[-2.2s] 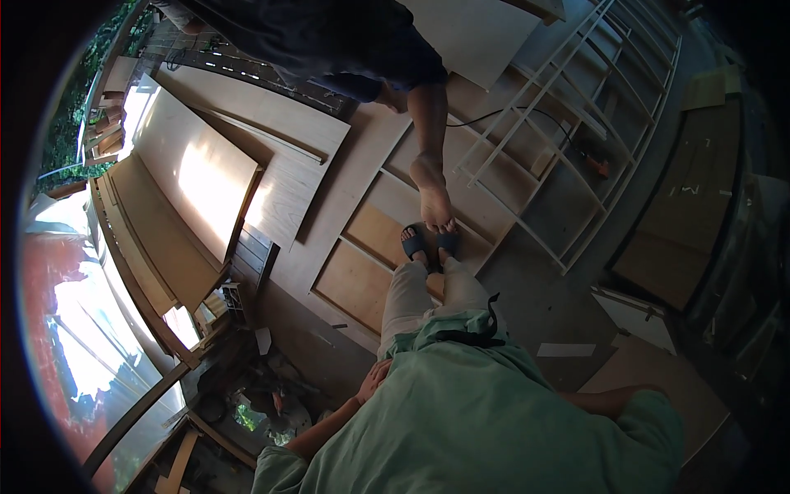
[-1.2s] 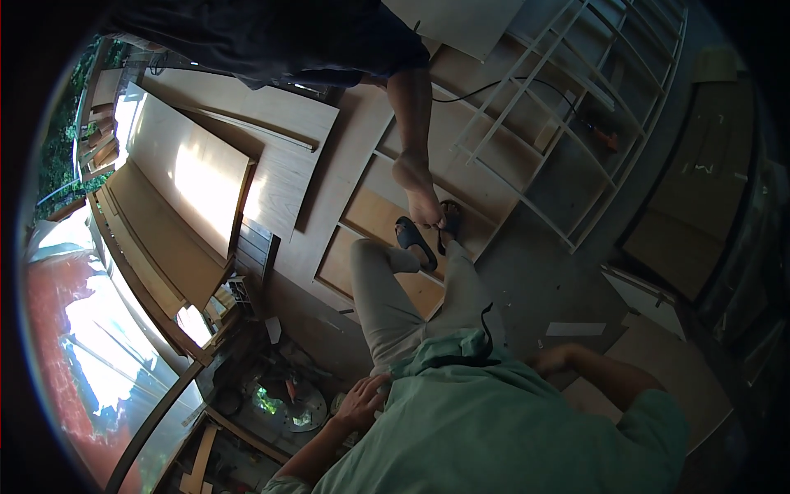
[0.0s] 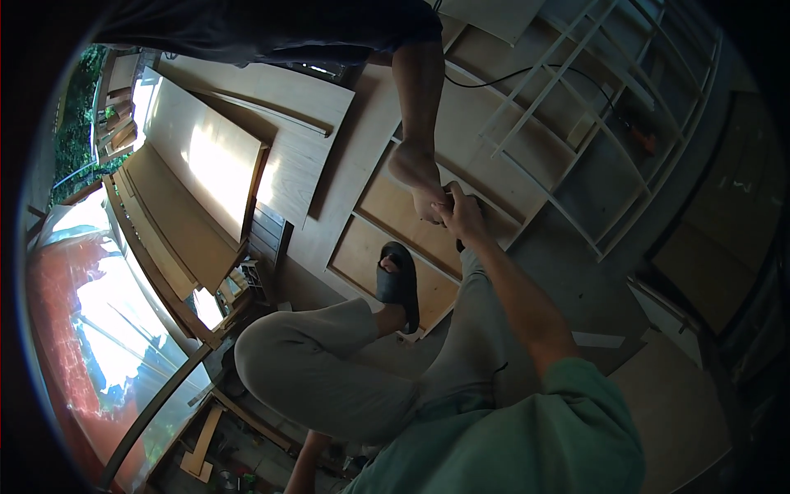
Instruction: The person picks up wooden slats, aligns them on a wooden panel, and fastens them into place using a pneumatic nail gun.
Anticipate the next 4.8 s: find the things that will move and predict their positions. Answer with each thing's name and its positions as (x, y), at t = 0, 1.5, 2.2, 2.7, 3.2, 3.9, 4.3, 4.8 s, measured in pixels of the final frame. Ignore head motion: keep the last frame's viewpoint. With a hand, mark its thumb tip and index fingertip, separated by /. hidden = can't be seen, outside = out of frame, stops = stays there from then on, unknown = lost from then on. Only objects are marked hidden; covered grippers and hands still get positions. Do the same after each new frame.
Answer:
left hand: (345, 425)/(343, 418) (444, 210)/(443, 211) (370, 278)/(373, 280) (344, 298)/(347, 300) (288, 250)/(293, 250) (257, 231)/(262, 232) (204, 180)/(207, 180) (190, 152)/(194, 151)
right hand: (436, 202)/(447, 191) (456, 191)/(469, 185) (469, 184)/(479, 174) (490, 177)/(506, 171) (466, 211)/(473, 217) (397, 151)/(406, 151) (305, 53)/(309, 63) (284, 24)/(284, 33)

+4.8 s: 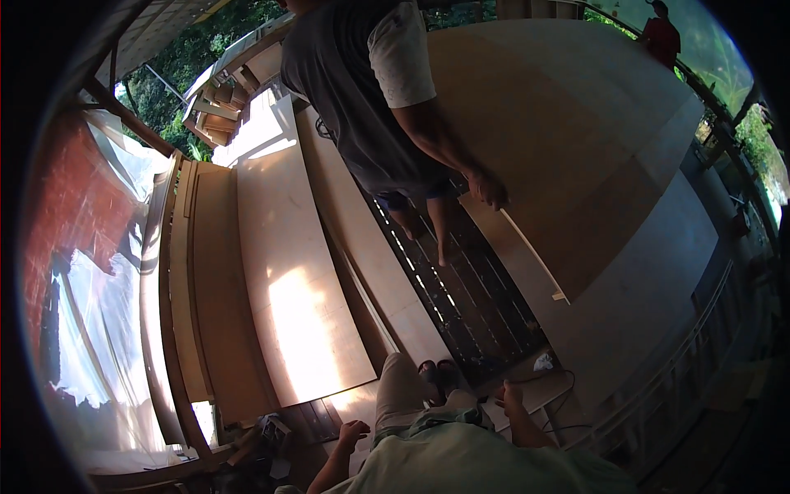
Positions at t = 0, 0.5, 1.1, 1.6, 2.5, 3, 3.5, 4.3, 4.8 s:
left hand: (362, 421)/(367, 424) (365, 361)/(369, 365) (344, 265)/(347, 269) (316, 217)/(319, 220) (308, 135)/(310, 139) (310, 153)/(311, 158) (320, 158)/(320, 163) (370, 178)/(367, 182) (441, 194)/(438, 198)
right hand: (506, 379)/(502, 389) (504, 330)/(500, 341) (475, 259)/(482, 270) (416, 150)/(416, 157) (363, 198)/(358, 206) (358, 209)/(354, 217) (371, 237)/(367, 243) (365, 294)/(359, 291) (436, 329)/(429, 327)

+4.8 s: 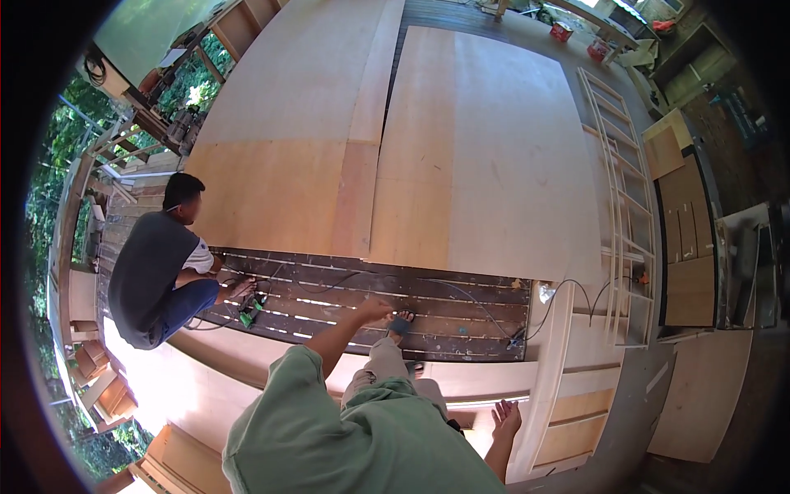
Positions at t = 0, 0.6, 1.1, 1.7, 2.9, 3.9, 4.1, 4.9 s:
left hand: (390, 313)/(390, 317) (382, 408)/(383, 409) (401, 443)/(406, 442) (381, 455)/(384, 454) (334, 435)/(336, 435) (334, 438)/(337, 436) (334, 438)/(338, 435) (338, 445)/(342, 443)
right hand: (516, 402)/(505, 402) (526, 402)/(523, 409) (528, 350)/(525, 359) (484, 361)/(483, 370) (448, 382)/(448, 390) (443, 380)/(445, 387) (444, 380)/(445, 386) (439, 384)/(442, 388)

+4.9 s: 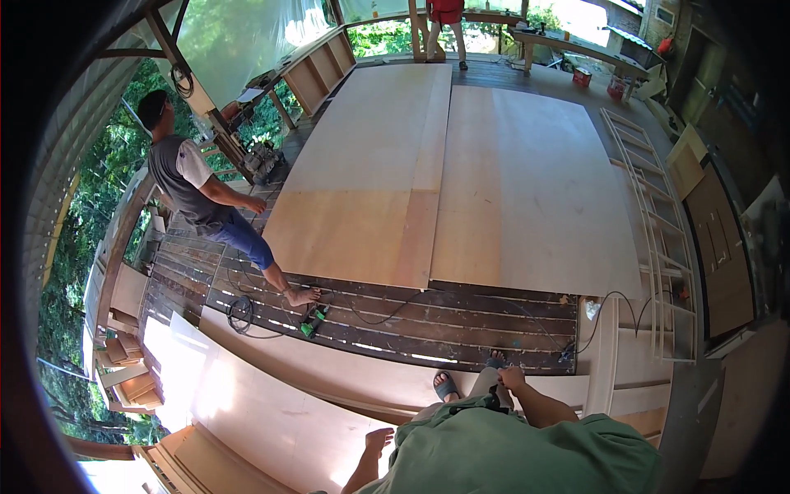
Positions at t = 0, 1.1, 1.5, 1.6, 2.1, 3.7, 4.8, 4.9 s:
left hand: (390, 430)/(393, 430) (402, 425)/(406, 424) (412, 412)/(413, 412) (417, 403)/(418, 404) (505, 362)/(503, 363) (653, 377)/(650, 375) (683, 390)/(681, 392) (675, 410)/(674, 412)
right hand: (498, 373)/(501, 378) (513, 366)/(514, 373) (536, 378)/(535, 387) (545, 383)/(543, 391) (591, 427)/(585, 432) (665, 470)/(661, 471) (730, 383)/(728, 387) (735, 376)/(734, 380)

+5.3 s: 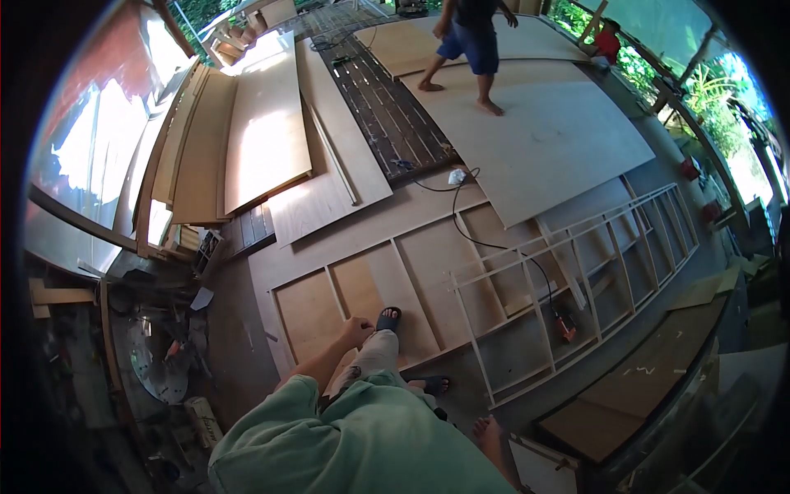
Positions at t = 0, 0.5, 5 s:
left hand: (369, 332)/(369, 332) (301, 328)/(303, 330) (318, 243)/(315, 245)
right hand: (491, 414)/(484, 418) (456, 338)/(450, 344) (422, 318)/(416, 323)

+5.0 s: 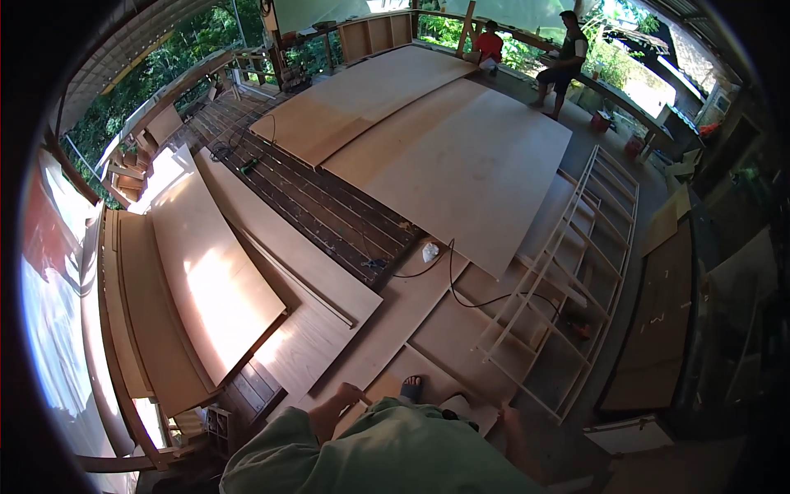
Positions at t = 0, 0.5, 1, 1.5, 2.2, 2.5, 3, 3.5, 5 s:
left hand: (366, 392)/(363, 394) (374, 396)/(372, 397) (371, 383)/(371, 384) (368, 386)/(369, 388) (357, 395)/(356, 396) (363, 388)/(361, 388) (358, 379)/(358, 380) (349, 371)/(349, 370) (392, 341)/(390, 345)
right hand: (499, 405)/(496, 411) (472, 407)/(472, 416) (481, 422)/(480, 428) (480, 419)/(476, 423) (480, 415)/(476, 419) (475, 421)/(471, 425) (464, 419)/(458, 426) (476, 388)/(487, 394) (510, 372)/(509, 379)

